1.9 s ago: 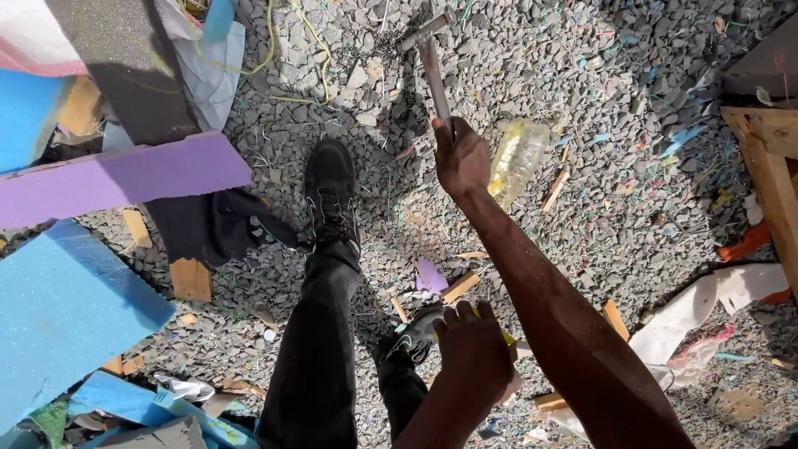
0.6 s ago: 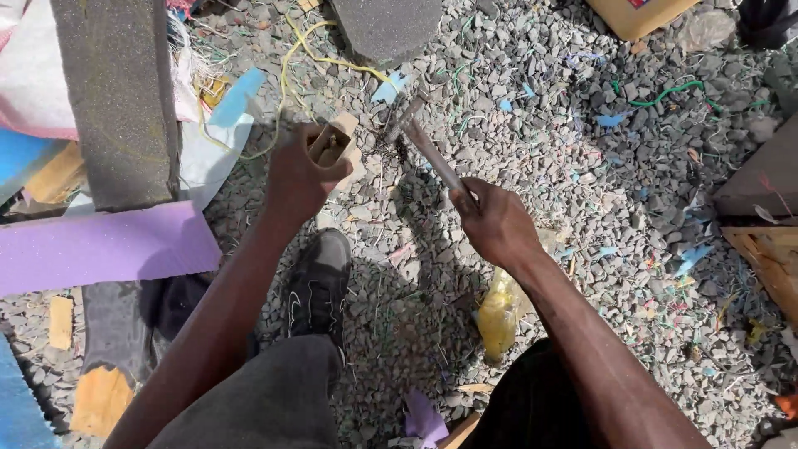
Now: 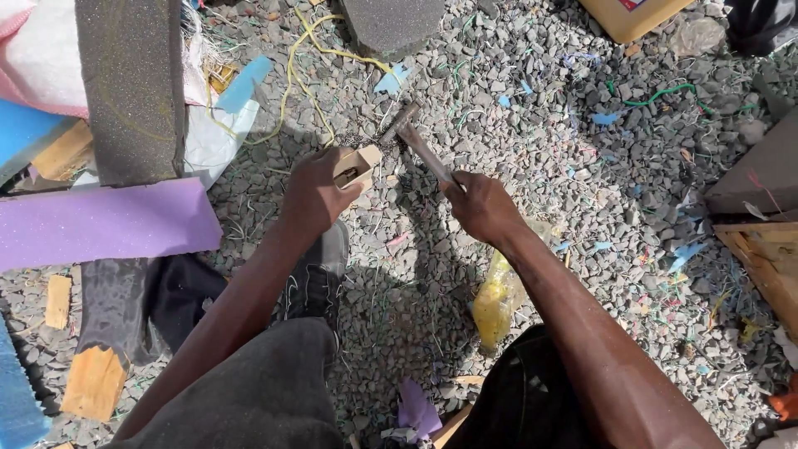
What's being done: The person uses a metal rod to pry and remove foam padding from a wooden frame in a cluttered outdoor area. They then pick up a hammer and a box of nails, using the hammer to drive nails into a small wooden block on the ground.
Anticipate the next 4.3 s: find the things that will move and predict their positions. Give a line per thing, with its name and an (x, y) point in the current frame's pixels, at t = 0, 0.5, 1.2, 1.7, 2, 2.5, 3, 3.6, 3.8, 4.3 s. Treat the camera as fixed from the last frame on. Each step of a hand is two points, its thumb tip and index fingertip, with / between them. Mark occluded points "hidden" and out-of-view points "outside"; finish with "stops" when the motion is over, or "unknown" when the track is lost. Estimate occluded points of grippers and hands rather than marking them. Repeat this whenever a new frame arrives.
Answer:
metal hammer: (431, 161) (455, 135) (410, 144) (400, 153) (414, 139) (403, 155) (412, 153) (384, 157) (374, 162) (366, 160)
small yellow cardboard box of tacks: (354, 170) (352, 178) (347, 205) stops
handful of small black tacks: hidden hidden (330, 134) (334, 142) (309, 138) (299, 157) (295, 161) (316, 156) (313, 156) (310, 151)
left hand: (361, 187)/(350, 155) (366, 193)/(348, 142) (284, 69)/(336, 108) (319, 98)/(323, 138) (301, 117)/(312, 123) (284, 126)/(306, 139) (282, 133)/(304, 144) (293, 119)/(333, 148) (300, 122)/(318, 152) (292, 120)/(295, 149)
right hand: (446, 192)/(442, 193) (485, 164)/(473, 165) (448, 182)/(434, 171) (441, 187)/(417, 179) (436, 180)/(434, 169) (421, 184)/(415, 178) (435, 182)/(430, 172) (416, 187)/(412, 179) (403, 196)/(400, 180) (403, 190)/(394, 187)

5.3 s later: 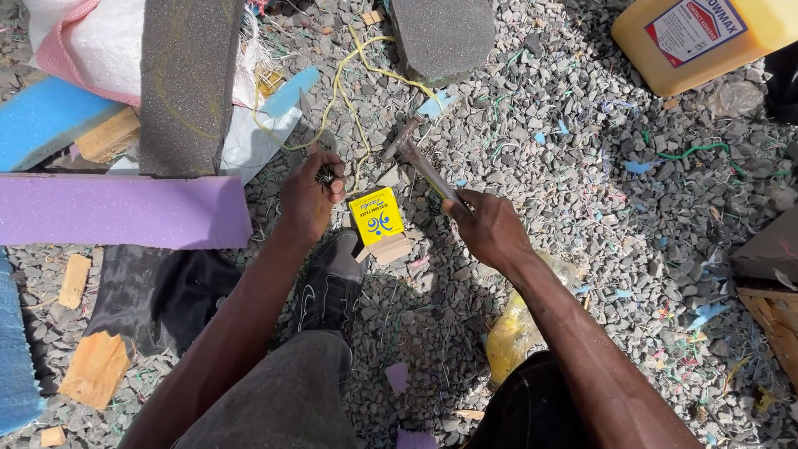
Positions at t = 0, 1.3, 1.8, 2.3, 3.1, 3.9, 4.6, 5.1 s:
metal hammer: (435, 180) (400, 200) (404, 188) (430, 178) (417, 175) (423, 169) (410, 169) (406, 163)
handful of small black tacks: (325, 176) (336, 172) (336, 177) hidden hidden (329, 165) (338, 146) (340, 140)
left hand: (314, 149)/(337, 158) (329, 151)/(347, 181) (329, 142)/(324, 175) (354, 154)/(348, 177) (327, 151)/(329, 177) (312, 129)/(352, 157) (325, 115)/(335, 147) (329, 106)/(337, 148)
right hand: (453, 211)/(449, 200) (429, 230)/(421, 217) (433, 216)/(420, 207) (442, 203)/(444, 196) (429, 199)/(431, 195) (455, 202)/(446, 200) (438, 204)/(430, 196) (430, 194)/(421, 190)

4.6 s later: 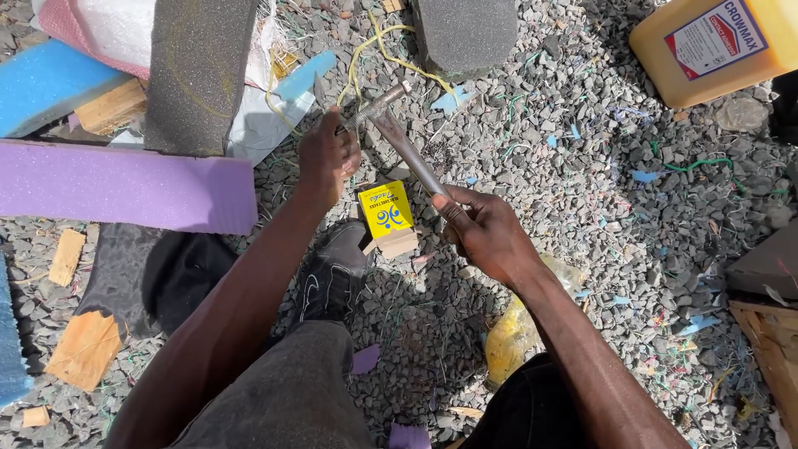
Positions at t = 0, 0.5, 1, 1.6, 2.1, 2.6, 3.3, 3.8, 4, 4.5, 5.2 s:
metal hammer: (418, 166) (414, 160) (421, 156) (427, 157) (419, 161) (422, 179) (412, 177) (423, 178) (416, 188) (427, 182) (409, 183)
handful of small black tacks: (343, 137) (346, 131) (340, 134) (333, 138) (342, 136) (322, 145) (323, 145) (319, 151) (319, 153) (322, 161) hidden
left hand: (332, 104)/(340, 137) (336, 95)/(343, 139) (336, 91)/(334, 126) (321, 98)/(350, 129) (344, 108)/(349, 133) (326, 118)/(330, 139) (323, 126)/(330, 134) (313, 113)/(327, 144) (315, 113)/(328, 152) (316, 131)/(335, 154) (356, 153)/(342, 143)
right hand: (445, 203)/(435, 194) (437, 192)/(426, 188) (437, 185)/(425, 182) (446, 188)/(438, 190) (439, 193)/(427, 193) (436, 212)/(435, 203) (422, 204)/(424, 195) (438, 206)/(437, 197) (434, 214)/(431, 206) (447, 212)/(443, 204) (426, 221)/(427, 202)

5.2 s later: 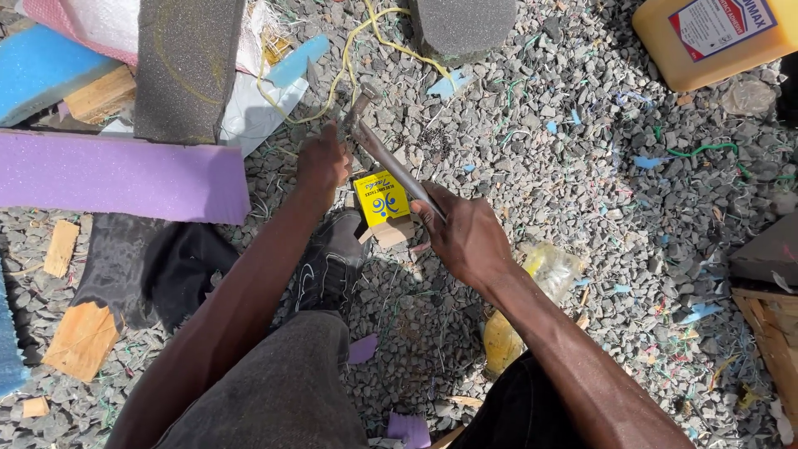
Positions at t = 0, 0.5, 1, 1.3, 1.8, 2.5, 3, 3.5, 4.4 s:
metal hammer: (403, 175) (391, 185) (400, 178) (412, 183) (404, 183) (411, 173) (423, 167) (415, 171) (454, 162)
handful of small black tacks: hidden hidden hidden (321, 162) (319, 160) (317, 157) hidden hidden (342, 161)
left hand: (351, 145)/(337, 135) (343, 158)/(337, 166) (329, 182)/(329, 157) (316, 139)/(334, 152) (305, 137)/(328, 154) (305, 126)/(335, 152) (343, 129)/(350, 158) (341, 123)/(354, 156) (345, 140)/(362, 143)
right hand: (421, 214)/(423, 194) (430, 226)/(432, 200) (429, 223)/(436, 201) (432, 218)/(430, 200) (418, 216)/(416, 204) (430, 206)/(427, 198) (434, 203)/(436, 190) (428, 205)/(431, 192) (471, 195)/(468, 193)

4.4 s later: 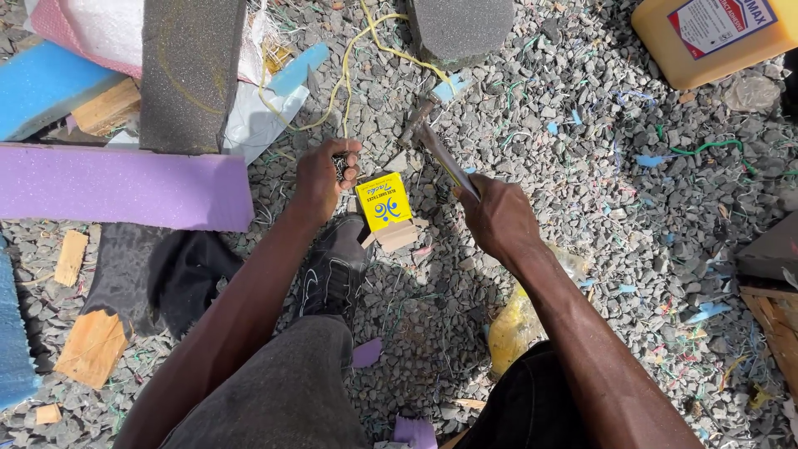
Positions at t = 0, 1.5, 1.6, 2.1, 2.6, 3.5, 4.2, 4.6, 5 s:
metal hammer: (449, 163) (401, 183) (399, 184) (386, 185) (476, 151) (463, 172) (449, 164) (454, 161) (439, 171)
left hand: (342, 144)/(358, 146) (338, 148)/(342, 161) (343, 152)/(347, 165) (335, 153)/(334, 168) (342, 143)/(356, 154) (339, 137)/(341, 164) (344, 142)/(355, 166) stops
right hand: (466, 195)/(463, 194) (427, 224)/(426, 201) (433, 224)/(431, 202) (418, 215)/(434, 212) (484, 184)/(485, 176) (483, 205)/(480, 198) (466, 195)/(462, 190) (468, 191)/(466, 188) (453, 196)/(451, 189)

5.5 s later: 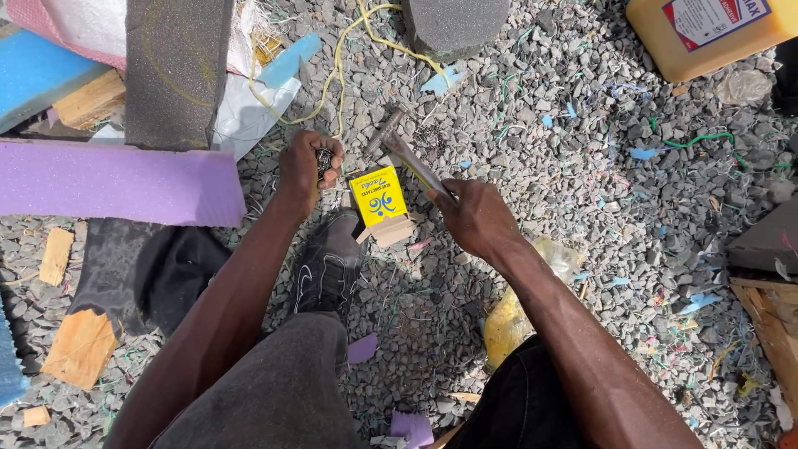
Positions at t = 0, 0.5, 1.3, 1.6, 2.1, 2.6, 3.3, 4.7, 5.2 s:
metal hammer: (421, 171) (418, 176) (404, 170) (408, 162) (405, 165) (401, 171) (412, 171) (548, 170) (548, 170)
handful of small black tacks: (323, 160) (322, 159) (309, 153) (303, 151) (335, 148) hidden hidden (432, 194) (413, 185)
left hand: (316, 133)/(341, 150) (317, 143)/(339, 151) (302, 125)/(320, 152) (289, 126)/(318, 148) (315, 111)/(356, 141) (334, 128)/(345, 154) (333, 130)/(324, 158) (451, 158)/(451, 193) (428, 158)/(431, 189)
right hand: (437, 201)/(432, 194) (438, 207)/(433, 203) (417, 197)/(415, 193) (427, 189)/(428, 184) (427, 199)/(427, 185) (432, 209)/(435, 183) (430, 202)/(429, 188) (462, 180)/(463, 180) (516, 154)/(514, 156)

